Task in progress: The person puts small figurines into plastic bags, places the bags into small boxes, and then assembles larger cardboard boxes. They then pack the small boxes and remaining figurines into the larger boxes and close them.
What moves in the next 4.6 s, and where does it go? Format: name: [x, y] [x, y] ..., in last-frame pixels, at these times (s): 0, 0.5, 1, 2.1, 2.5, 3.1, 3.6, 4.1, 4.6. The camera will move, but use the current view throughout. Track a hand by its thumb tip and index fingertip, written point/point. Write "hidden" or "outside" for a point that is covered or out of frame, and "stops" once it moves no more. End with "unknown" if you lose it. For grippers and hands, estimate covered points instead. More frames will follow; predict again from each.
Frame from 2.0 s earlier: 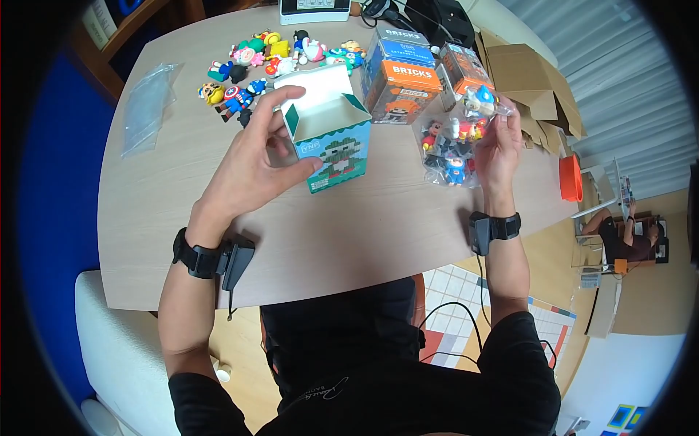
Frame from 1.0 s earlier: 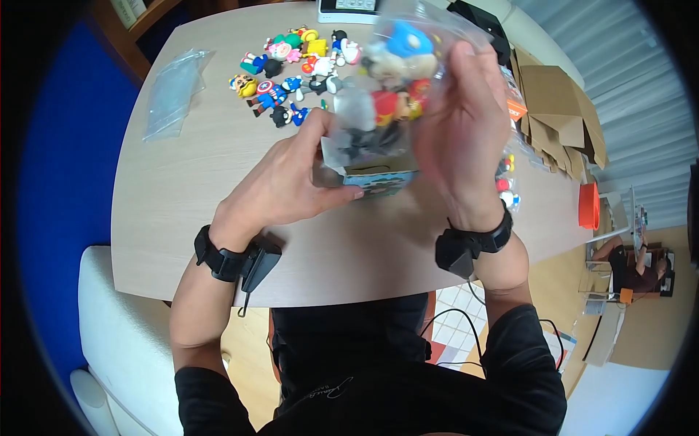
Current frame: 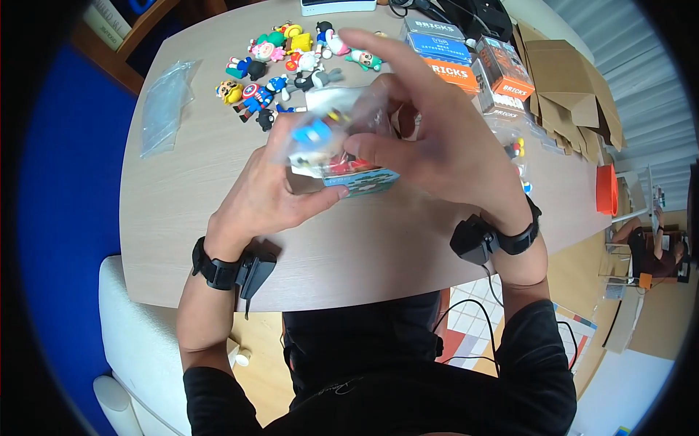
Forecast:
green box with tree picture: [358, 177] [363, 170] [373, 172] [371, 169] [371, 164] [372, 160] [369, 160] [361, 159] [392, 156]
plastic bag with Donald Duck figurine: [331, 136] [350, 156] [354, 158] [360, 165] hidden hidden hidden hidden hidden
left hand: [338, 193]/[325, 119] [339, 191]/[322, 124] [336, 180]/[336, 134] [336, 169]/[353, 148] [335, 170]/[339, 148] [329, 164]/[341, 143] [334, 181]/[346, 157] [331, 178]/[350, 159] [340, 174]/[357, 159]
right hand: [367, 146]/[352, 76] [387, 148]/[384, 134] [377, 143]/[389, 133] [396, 146]/[399, 123] [405, 161]/[394, 131] [401, 151]/[386, 129] [402, 173]/[388, 147] [383, 184]/[371, 156] [385, 178]/[377, 156]

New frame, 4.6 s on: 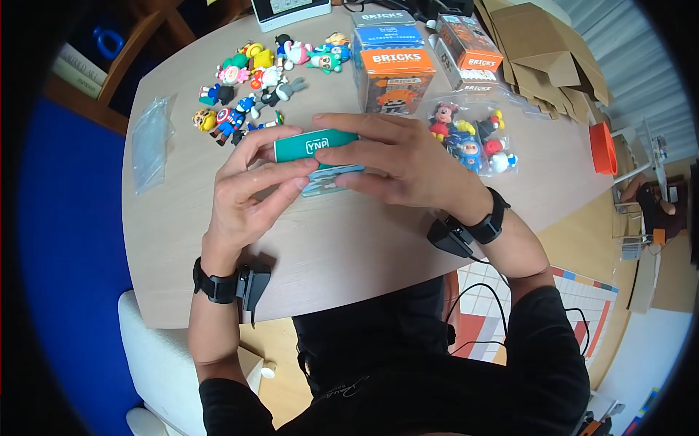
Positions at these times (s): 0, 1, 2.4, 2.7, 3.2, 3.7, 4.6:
green box with tree picture: [319, 158] [439, 97] [427, 84] stops
plastic bag with Minnie Mouse figurine: [457, 136] [457, 136] [457, 136] [457, 136] [457, 136] [460, 138] [526, 125]
gray and orange bricks box: [467, 44] [467, 44] [465, 44] [505, 18] [336, 77] [353, 130] [405, 162]
left hand: [303, 181]/[313, 164] [405, 139]/[367, 61] [322, 139]/[324, 107] [341, 130]/[344, 90] [305, 85]/[248, 36] [344, 145]/[327, 84] [382, 194]/[366, 142]
right hand: [347, 177]/[330, 157] [427, 123]/[432, 40] [466, 65]/[486, 44] [490, 43]/[536, 22] [427, 117]/[454, 48] [457, 112]/[466, 107] [564, 84]/[545, 61]

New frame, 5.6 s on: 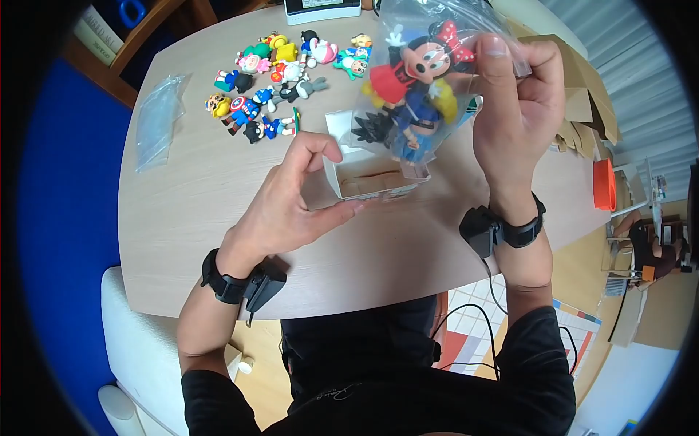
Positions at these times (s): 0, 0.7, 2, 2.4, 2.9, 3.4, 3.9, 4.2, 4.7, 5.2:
plastic bag with Minnie Mouse figurine: [421, 87] [390, 139] [427, 93] [360, 156] [343, 155] [339, 161] [333, 170] [337, 175] [343, 160] [338, 164]
gray and orange bricks box: [377, 174] [342, 170] [376, 176] [359, 155] [347, 152] [342, 152] [338, 149] [343, 152] [343, 157] [341, 160]
left hand: [354, 205]/[335, 156] [363, 215]/[343, 159] [366, 217]/[334, 165] [347, 189]/[316, 141] [332, 190]/[301, 135] [331, 191]/[309, 133] [328, 192]/[307, 130] [332, 188]/[329, 149] [321, 180]/[319, 147] [322, 181]/[296, 140]
right hand: [495, 43]/[499, 52] [443, 64]/[430, 68] [514, 62]/[483, 49] [422, 96]/[420, 72] [378, 139]/[372, 124] [372, 162]/[357, 145] [350, 189]/[340, 157] [359, 188]/[355, 167] [387, 149]/[376, 112] [374, 157]/[355, 131]

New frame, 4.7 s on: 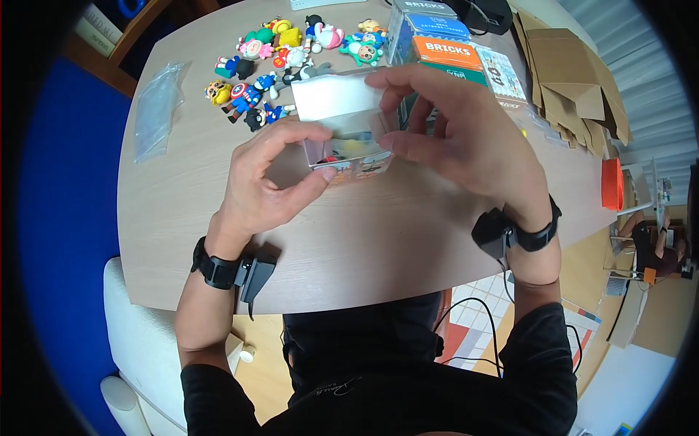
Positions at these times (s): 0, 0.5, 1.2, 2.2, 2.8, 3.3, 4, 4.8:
gray and orange bricks box: [349, 147] [351, 150] [352, 149] [441, 126] [424, 133] [447, 132] stops
white bricks box: [502, 76] [502, 76] [502, 76] [502, 76] [502, 76] [494, 76] [489, 26] [325, 128]
left hand: [326, 171]/[324, 136] [326, 172]/[299, 129] [326, 173]/[349, 147] [344, 202]/[345, 137] [344, 201]/[346, 144] [341, 198]/[345, 143] [309, 183]/[272, 73] [321, 158]/[288, 115]
right hand: [397, 140]/[387, 99] [384, 148]/[364, 120] [390, 168]/[376, 151] [469, 135]/[456, 77] [432, 147]/[422, 110] [492, 70]/[515, 44] [488, 82]/outside [539, 127]/[538, 130]

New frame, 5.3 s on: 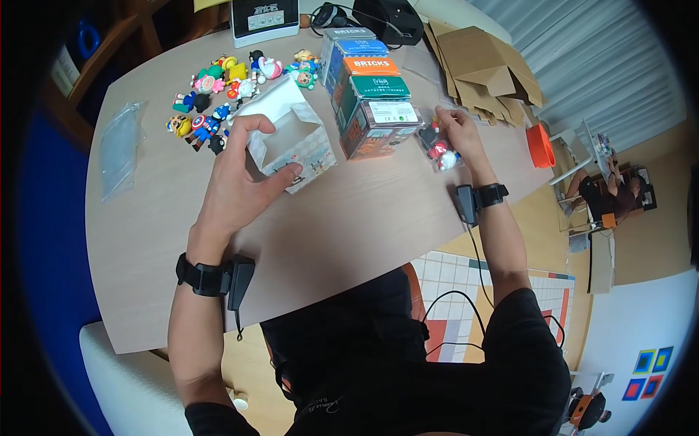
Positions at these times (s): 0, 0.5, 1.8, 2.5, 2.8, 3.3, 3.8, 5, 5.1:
plastic bag with red, white and black figurines: [441, 145] [445, 139] [312, 84] [305, 96] [301, 136] [297, 148] [312, 143] hidden hidden
white bricks box: [291, 142] [293, 142] [306, 168] [310, 168] [305, 159] [296, 154] [306, 151] [298, 155] [301, 156]
left hand: [295, 169]/[269, 131] [296, 169]/[275, 131] [304, 189]/[262, 146] [304, 188]/[269, 137] [303, 186]/[268, 139] [293, 183]/[265, 139] [290, 180]/[272, 151] [289, 174]/[285, 133] [294, 177]/[292, 143]
right hand: [438, 113]/[441, 120] [464, 112]/[459, 112] [349, 56]/[342, 50] [337, 96]/[331, 54] [338, 131]/[325, 115] [319, 155]/[321, 146] [350, 122]/[332, 93] [327, 159]/[318, 146] [330, 162]/[322, 149]

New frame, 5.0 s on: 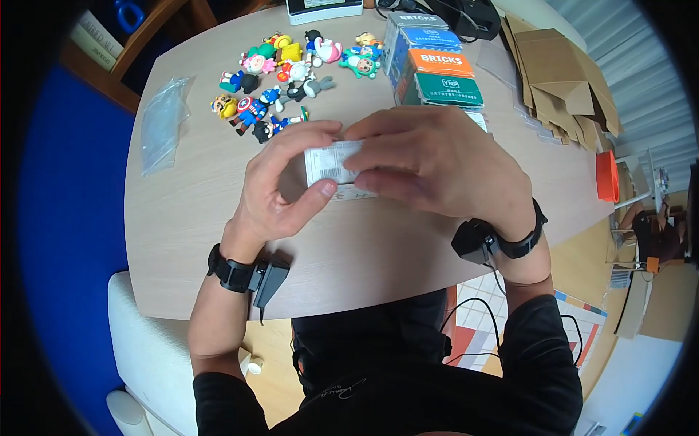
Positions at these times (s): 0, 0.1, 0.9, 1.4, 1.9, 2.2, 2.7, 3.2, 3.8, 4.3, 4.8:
green box with tree picture: [444, 92] [444, 92] [444, 92] [458, 102] [507, 75] [480, 39] [468, 28] [473, 30] [485, 32] stops
gray and orange bricks box: [477, 122] [477, 122] [477, 122] [480, 137] [519, 96] [490, 57] [478, 46] [481, 47] [494, 49] stops
white bricks box: [341, 169] [345, 169] [454, 170] [466, 178] [518, 123] [484, 91] [483, 82] [483, 80] [495, 82] stops
orange BRICKS box: [438, 64] [438, 64] [438, 64] [438, 64] [438, 64] [438, 64] [438, 64] [438, 76] [449, 80] stops
blue YNP box: [428, 40] [428, 40] [428, 40] [428, 40] [428, 40] [428, 40] [428, 40] [429, 38] [443, 38] stops
gray BRICKS box: [416, 22] [416, 22] [416, 22] [416, 22] [416, 22] [416, 22] [416, 22] [420, 20] [435, 21] stops
boy figurine with blue jacket and skateboard: [278, 126] [278, 126] [278, 126] [278, 126] [278, 126] [278, 126] [278, 126] [278, 126] [278, 126] [251, 145] [240, 168]
left hand: [331, 184]/[329, 139] [336, 189]/[335, 153] [387, 200]/[372, 119] [441, 146]/[438, 129] [516, 110]/[486, 100] [440, 127]/[440, 127] [384, 100]/[363, 80] [452, 96]/[413, 48] [442, 111]/[402, 55] [330, 155]/[343, 133] [330, 162]/[343, 143]
right hand: [374, 177]/[366, 161] [378, 181]/[370, 164] [469, 190]/[480, 144] [454, 210]/[484, 112] [496, 149]/[509, 103] [475, 111]/[476, 79] [468, 100]/[464, 70] [471, 97]/[469, 65] [480, 99]/[480, 70] [526, 74]/[498, 61] [540, 93]/[512, 85]

